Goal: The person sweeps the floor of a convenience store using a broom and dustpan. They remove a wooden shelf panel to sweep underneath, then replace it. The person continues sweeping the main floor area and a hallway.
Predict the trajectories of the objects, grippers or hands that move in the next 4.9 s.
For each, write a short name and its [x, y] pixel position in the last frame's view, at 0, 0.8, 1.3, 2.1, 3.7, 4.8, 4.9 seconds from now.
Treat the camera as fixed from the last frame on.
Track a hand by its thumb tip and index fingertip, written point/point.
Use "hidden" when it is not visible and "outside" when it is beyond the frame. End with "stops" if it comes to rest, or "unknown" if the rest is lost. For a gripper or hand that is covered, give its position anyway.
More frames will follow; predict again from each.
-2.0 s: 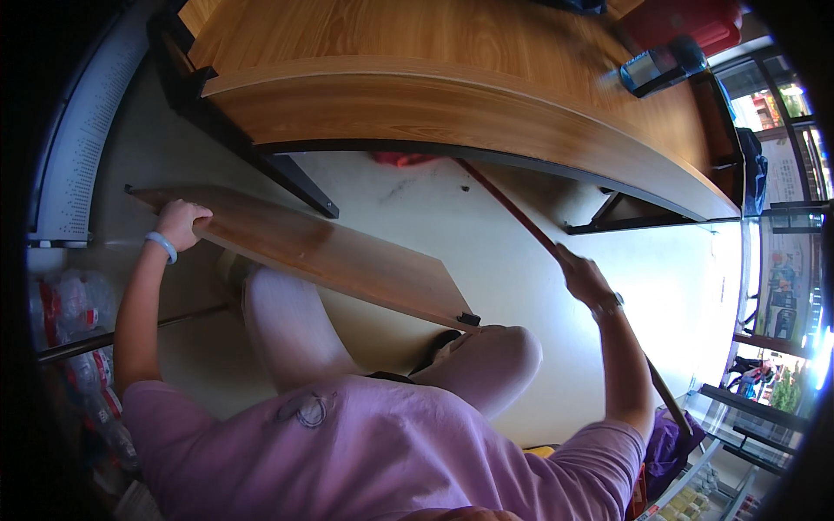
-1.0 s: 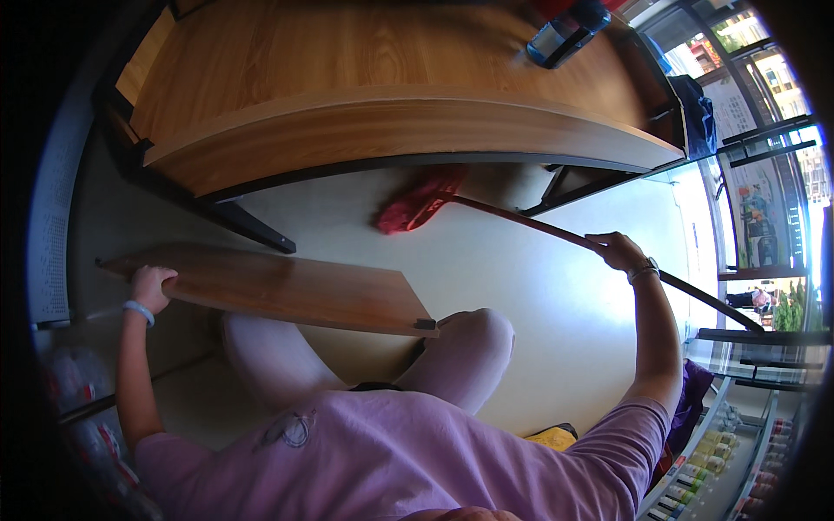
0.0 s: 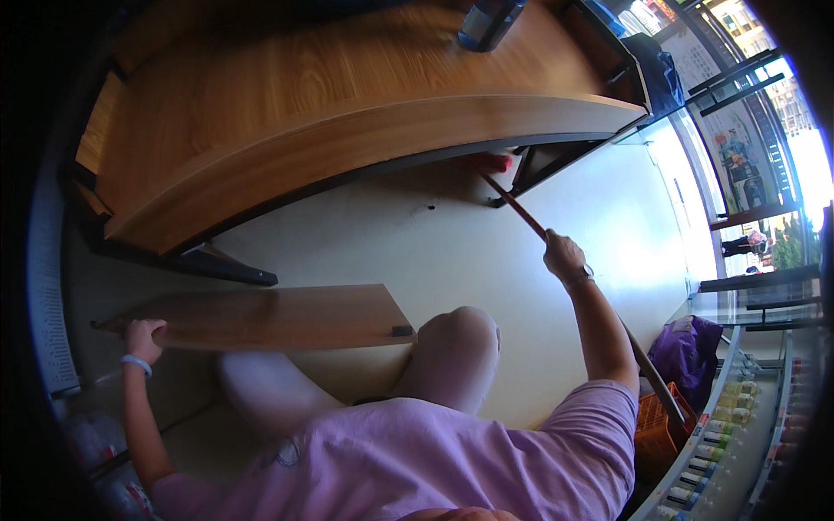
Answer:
red broom: [526, 216] [503, 236] [486, 239] [519, 251] [496, 220] [448, 252] [447, 257]
wooden shelf panel: [267, 318] [268, 313] [267, 319] [278, 311] [273, 300] stops
left hand: [159, 337]/[161, 329] [159, 320]/[161, 315] [159, 327]/[162, 317] [159, 320]/[161, 315] [158, 312]/[159, 302] stops
right hand: [553, 243]/[547, 239] [558, 272]/[553, 269] [581, 294]/[576, 277] [616, 301]/[616, 289] [534, 224]/[540, 228] [532, 301]/[514, 280] [536, 312]/[515, 289]

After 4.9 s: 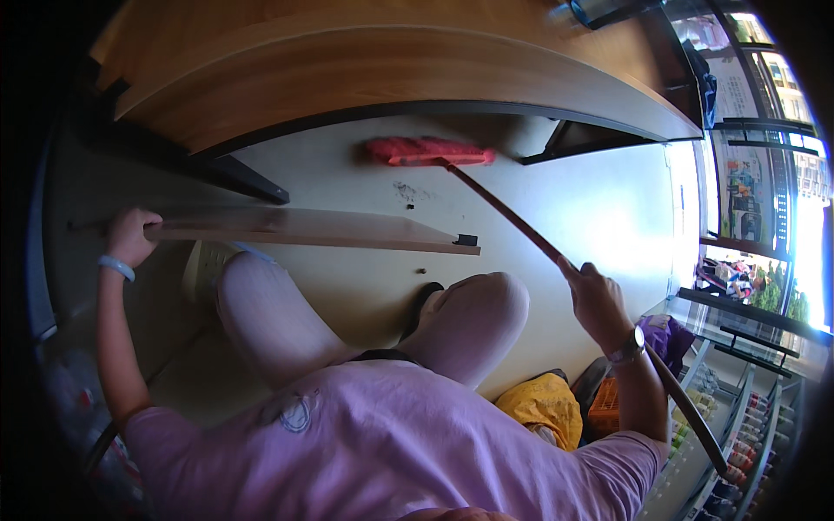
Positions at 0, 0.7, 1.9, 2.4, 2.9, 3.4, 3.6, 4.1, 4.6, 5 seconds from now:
red broom: [506, 211] [580, 266] [594, 256] [573, 224] [575, 204] [519, 205] [525, 208] [510, 222] [518, 309] [561, 327]
wooden shelf panel: [293, 228] [289, 228] [279, 216] [274, 218] [270, 218] [267, 221] [267, 219] [272, 215] [287, 208] [286, 211]
left hand: [154, 233]/[156, 225] [153, 241]/[154, 233] [150, 236]/[151, 221] [151, 241]/[151, 222] [149, 235]/[149, 220] [150, 241]/[148, 223] [150, 235]/[149, 220] [146, 234]/[144, 218] [142, 225]/[140, 212] [146, 231]/[147, 219]
right hand: [580, 284]/[566, 258] [637, 343]/[639, 333] [582, 375]/[595, 365] [545, 340]/[556, 330] [547, 297]/[559, 287] [509, 300]/[510, 298] [514, 288]/[517, 282] [490, 300]/[496, 291] [496, 404]/[506, 394] [562, 399]/[565, 402]

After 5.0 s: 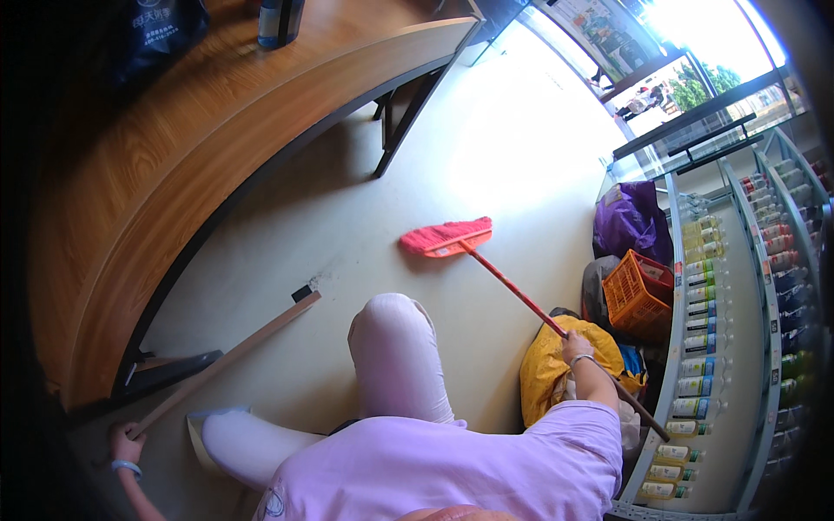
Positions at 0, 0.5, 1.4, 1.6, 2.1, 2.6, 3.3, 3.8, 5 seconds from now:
red broom: [508, 283] [504, 274] [504, 274] [504, 274] [504, 274] [504, 274] [448, 248] [412, 178] [402, 191]
wooden shelf panel: [222, 361] [236, 380] [296, 257] [301, 237] [303, 247] [306, 227] [238, 260] [237, 260] [245, 261]
left hand: [142, 438]/[137, 429] [164, 458]/[159, 442] [230, 380]/[216, 363] [242, 325]/[231, 316] [276, 302]/[261, 296] [243, 313]/[236, 310] [194, 337]/[189, 335] [197, 346]/[192, 343] [208, 353]/[199, 350]
right hand: [563, 339]/[569, 338] [446, 293]/[453, 267] [401, 161]/[410, 141] [376, 179]/[388, 156] [334, 253]/[314, 269] [408, 260]/[417, 244] [471, 271]/[476, 273] [419, 201]/[421, 200] [377, 115]/[377, 129]

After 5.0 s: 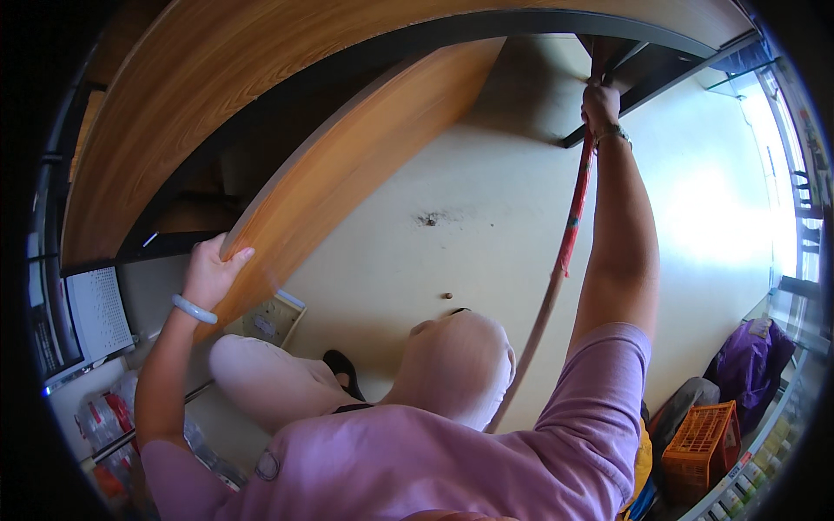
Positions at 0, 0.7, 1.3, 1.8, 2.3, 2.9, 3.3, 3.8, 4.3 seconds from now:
red broom: [581, 182] [580, 122] [557, 171] [548, 246] [589, 361] [608, 359] [605, 356] [596, 344] [594, 315]
wooden shelf panel: [345, 169] [321, 173] [313, 178] [308, 181] [317, 173] [333, 165] [323, 169] stops
left hand: [250, 250]/[245, 241] [241, 233]/[238, 225] [242, 229]/[238, 223] [241, 225]/[238, 218] [233, 216]/[231, 209] [228, 211]/[227, 204] [230, 215]/[229, 207] [230, 211]/[228, 200] [229, 211]/[228, 199]
right hand: [591, 77]/[585, 93] [581, 142]/[571, 148] [574, 200]/[551, 197] [564, 275]/[544, 276] [583, 378]/[583, 386] [605, 386]/[607, 381] [603, 390]/[606, 388] [588, 382]/[595, 377] [595, 357]/[599, 351]

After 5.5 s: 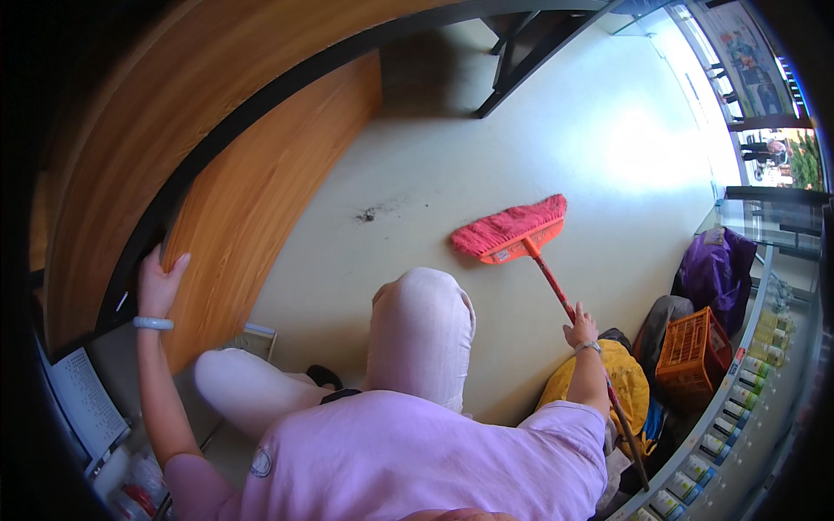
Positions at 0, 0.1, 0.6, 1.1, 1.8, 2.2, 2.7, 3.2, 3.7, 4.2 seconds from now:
red broom: [558, 290] [534, 268] stops
wooden shelf panel: [261, 189] [261, 193] [265, 198] [221, 259] [233, 269] [247, 253] [249, 247] [251, 233] [236, 233] [259, 212]
left hand: [184, 253]/[180, 242] [184, 254]/[178, 241] [196, 262]/[176, 243] [195, 310]/[168, 294] [215, 361]/[200, 359] [225, 342]/[213, 343] [218, 315]/[206, 312] [215, 298]/[199, 296] [195, 293]/[189, 299] [198, 278]/[194, 289]
right hand: [567, 327]/[580, 304] [559, 312]/[578, 285] [358, 204]/[362, 162] [219, 228]/[224, 193] [239, 212]/[250, 168] [257, 206]/[266, 171] [280, 180]/[289, 147] [297, 165]/[308, 134] [292, 157]/[309, 125] [298, 145]/[317, 113]

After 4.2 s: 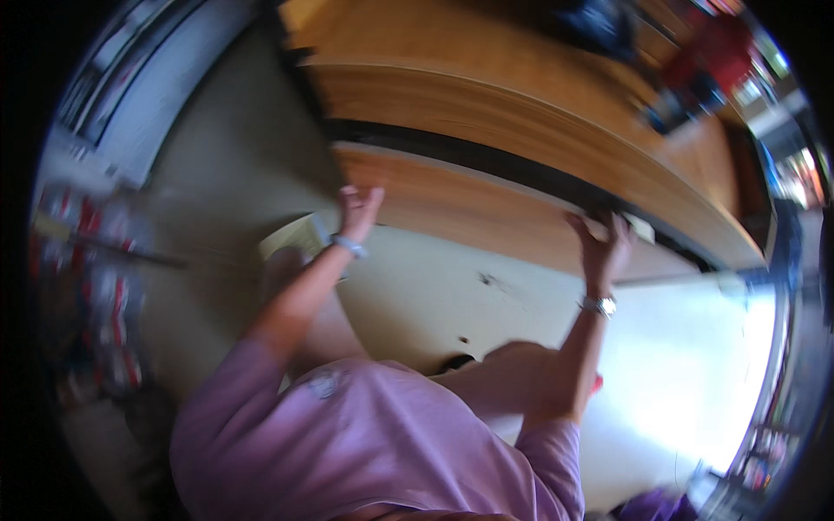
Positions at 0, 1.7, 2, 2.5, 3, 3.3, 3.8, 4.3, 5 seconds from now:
wooden shelf panel: [495, 216] [532, 229] [519, 222] [522, 222] [518, 223] [519, 221] [521, 219] [547, 236] [586, 245]
left hand: [377, 191]/[358, 190] [392, 191]/[378, 198] [396, 197]/[380, 193] [400, 199]/[380, 192] [395, 201]/[370, 189] [400, 195]/[373, 184] [402, 199]/[377, 182] [377, 195]/[356, 178] [369, 170]/[348, 156]
right hand: [572, 218]/[596, 215] [604, 228]/[625, 229] [606, 225]/[627, 224] [606, 227]/[630, 224] [610, 230]/[633, 224] [607, 227]/[633, 222] [608, 225]/[630, 224] [607, 226]/[632, 228] [548, 469]/[561, 470]

